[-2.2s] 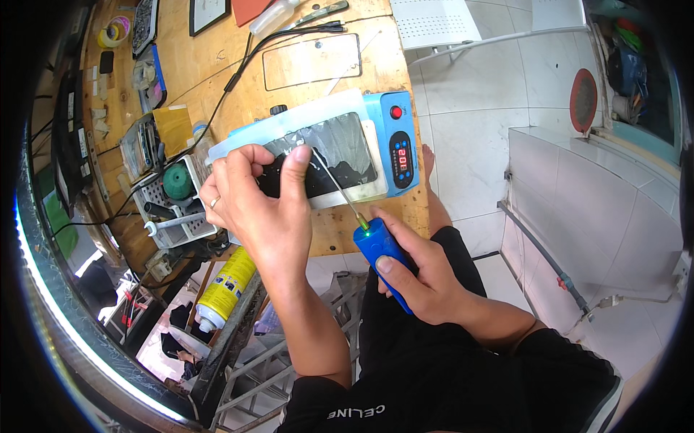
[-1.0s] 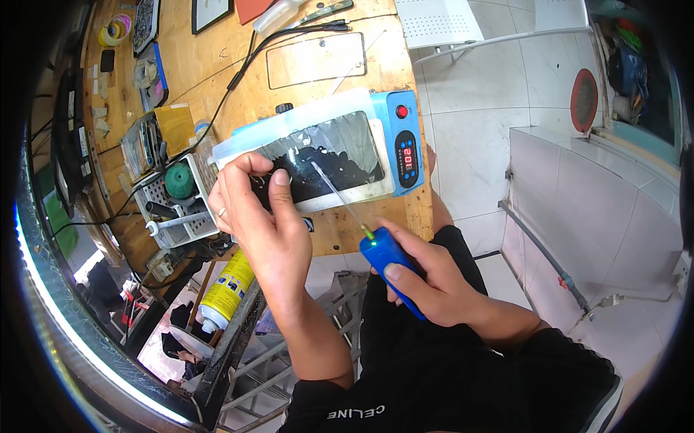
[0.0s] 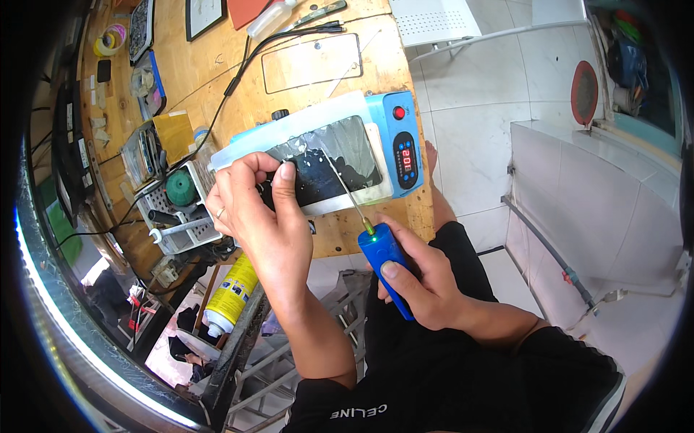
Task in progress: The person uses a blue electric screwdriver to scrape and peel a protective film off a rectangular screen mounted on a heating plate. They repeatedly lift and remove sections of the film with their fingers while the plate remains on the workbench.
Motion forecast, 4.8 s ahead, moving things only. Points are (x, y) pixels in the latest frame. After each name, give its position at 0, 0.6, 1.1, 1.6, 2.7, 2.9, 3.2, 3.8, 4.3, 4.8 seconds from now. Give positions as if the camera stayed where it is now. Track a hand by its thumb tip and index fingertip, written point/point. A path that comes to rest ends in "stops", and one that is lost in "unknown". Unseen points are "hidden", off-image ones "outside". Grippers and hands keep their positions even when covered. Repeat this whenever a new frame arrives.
blue electric screwdriver: (385, 262) (370, 267) (376, 265) (372, 270) (397, 262) (400, 264) (403, 267) (410, 273) (418, 273) (420, 274)
left hand: (292, 165)/(268, 171) (271, 171)/(265, 174) (282, 170)/(262, 174) (282, 180)/(267, 180) (328, 159)/(306, 161) (332, 162)/(304, 160) (326, 167)/(305, 161) (346, 174)/(306, 159) (369, 181)/(306, 157) (356, 182)/(310, 161)
right hand: (385, 268)/(378, 218) (368, 276)/(360, 226) (373, 271)/(365, 223) (371, 277)/(362, 229) (397, 272)/(389, 222) (398, 275)/(391, 224) (403, 277)/(394, 228) (409, 283)/(399, 235) (419, 285)/(407, 238) (422, 286)/(410, 238)

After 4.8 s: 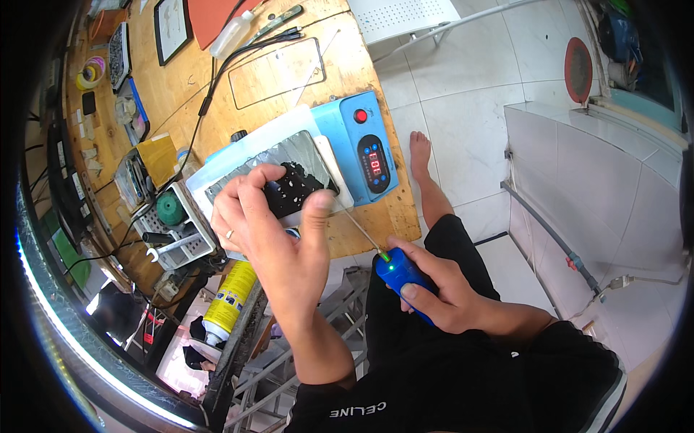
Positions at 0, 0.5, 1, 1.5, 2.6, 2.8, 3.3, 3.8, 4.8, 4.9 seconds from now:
blue electric screwdriver: (402, 277) (405, 277) (405, 278) (409, 277) (431, 262) (418, 272) (489, 152) (480, 146) (477, 130) (477, 127)
left hand: (325, 191)/(276, 176) (298, 199)/(278, 176) (309, 188)/(278, 174) (301, 188)/(278, 173) (290, 237)/(297, 241) (305, 252)/(319, 262) (329, 230)/(297, 214) (359, 184)/(315, 170) (336, 188)/(313, 182) (336, 186)/(314, 182)
right hand: (403, 289)/(391, 241) (405, 291)/(391, 243) (405, 292)/(391, 244) (408, 291)/(393, 243) (433, 287)/(406, 224) (429, 295)/(386, 244) (490, 162)/(438, 133) (477, 155)/(430, 142) (482, 137)/(424, 127) (482, 135)/(425, 126)

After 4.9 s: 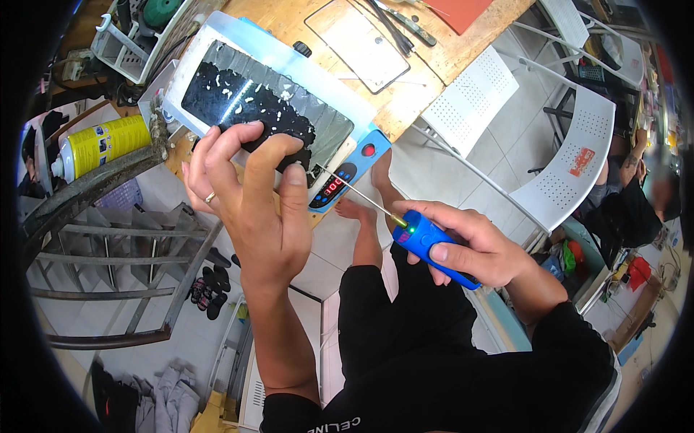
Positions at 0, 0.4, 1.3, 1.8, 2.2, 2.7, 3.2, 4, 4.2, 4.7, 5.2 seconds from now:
blue electric screwdriver: (429, 245) (429, 245) (430, 246) (420, 257) (421, 256) (416, 268) (422, 258) stops
left hand: (303, 171)/(292, 147) (310, 165)/(295, 151) (309, 161)/(291, 148) (330, 199)/(294, 152) (328, 204)/(294, 151) (301, 214)/(276, 195) (296, 193)/(264, 166) (291, 170)/(291, 125) stops
right hand: (430, 253)/(397, 204) (428, 256)/(396, 205) (429, 256)/(399, 203) (421, 267)/(389, 219) (421, 268)/(390, 215) (418, 284)/(382, 235) (423, 268)/(389, 218) (423, 267)/(389, 216) (423, 266)/(388, 214) (428, 259)/(394, 210) (424, 265)/(390, 212)

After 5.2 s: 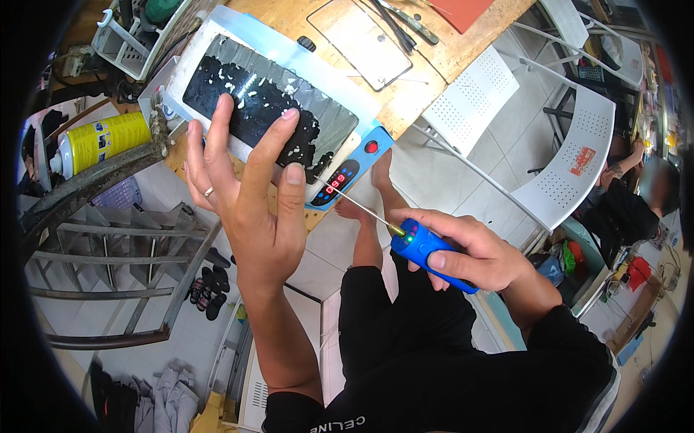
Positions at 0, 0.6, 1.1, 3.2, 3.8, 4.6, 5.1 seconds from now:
blue electric screwdriver: (428, 251) (434, 246) (438, 237) (444, 231) (452, 222) (442, 236) (442, 234)
right hand: (428, 263)/(393, 209) (435, 256)/(399, 207) (439, 245)/(405, 198) (443, 240)/(410, 191) (454, 224)/(421, 180) (443, 245)/(409, 197) (443, 242)/(410, 196)

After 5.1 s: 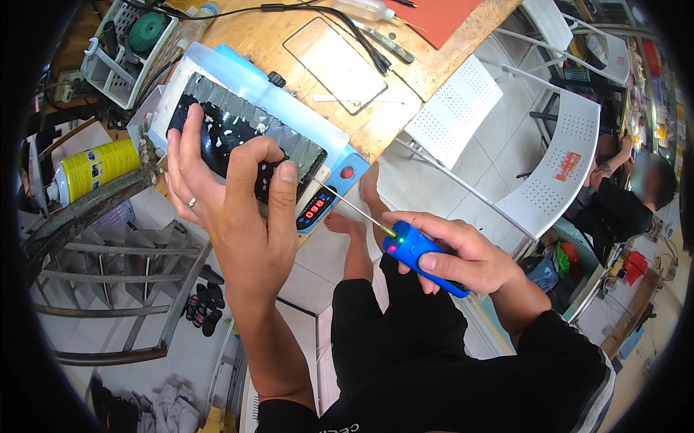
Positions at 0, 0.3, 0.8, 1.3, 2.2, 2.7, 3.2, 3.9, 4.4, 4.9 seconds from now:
blue electric screwdriver: (419, 253) (420, 251) (421, 251) (402, 261) (407, 258) (401, 267) (412, 251) (409, 251) (403, 252) (401, 256)
left hand: (283, 164)/(272, 155) (284, 164)/(272, 157) (266, 164)/(269, 159) (260, 175)/(265, 162) (296, 182)/(271, 164) (260, 162)/(262, 160) (275, 166)/(262, 161) (283, 160)/(261, 150) (279, 167)/(257, 159) (265, 168)/(246, 163)
right hand: (420, 262)/(387, 217) (422, 259)/(389, 213) (421, 259)/(388, 214) (401, 271)/(369, 221) (405, 267)/(373, 219) (399, 278)/(366, 225) (410, 256)/(382, 211) (405, 256)/(376, 213) (400, 260)/(372, 213) (399, 265)/(372, 216)

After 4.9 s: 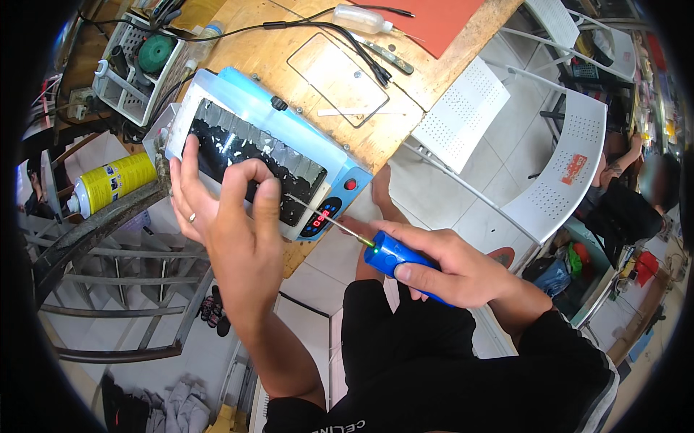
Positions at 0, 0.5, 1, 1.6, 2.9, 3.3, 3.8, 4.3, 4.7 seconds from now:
blue electric screwdriver: (401, 262) (416, 252) (418, 254) (414, 257) (429, 235) (394, 185) (366, 160) (367, 170) (368, 179)
black phone screen with patchy film: (253, 158) (253, 158) (253, 158) (253, 158) (253, 158) (253, 158) (247, 162) (223, 185) (185, 165)
left hand: (273, 181)/(256, 178) (294, 177)/(275, 160) (304, 175)/(274, 154) (305, 174)/(278, 157) (293, 174)/(260, 158) (204, 200)/(181, 174) (263, 227)/(298, 173) (253, 234)/(280, 208) (122, 127)/(118, 105)
right hand: (399, 271)/(375, 224) (414, 257)/(387, 218) (416, 263)/(388, 215) (413, 265)/(388, 219) (424, 247)/(399, 198) (368, 208)/(389, 137) (332, 174)/(367, 114) (326, 183)/(378, 127) (325, 185)/(383, 138)

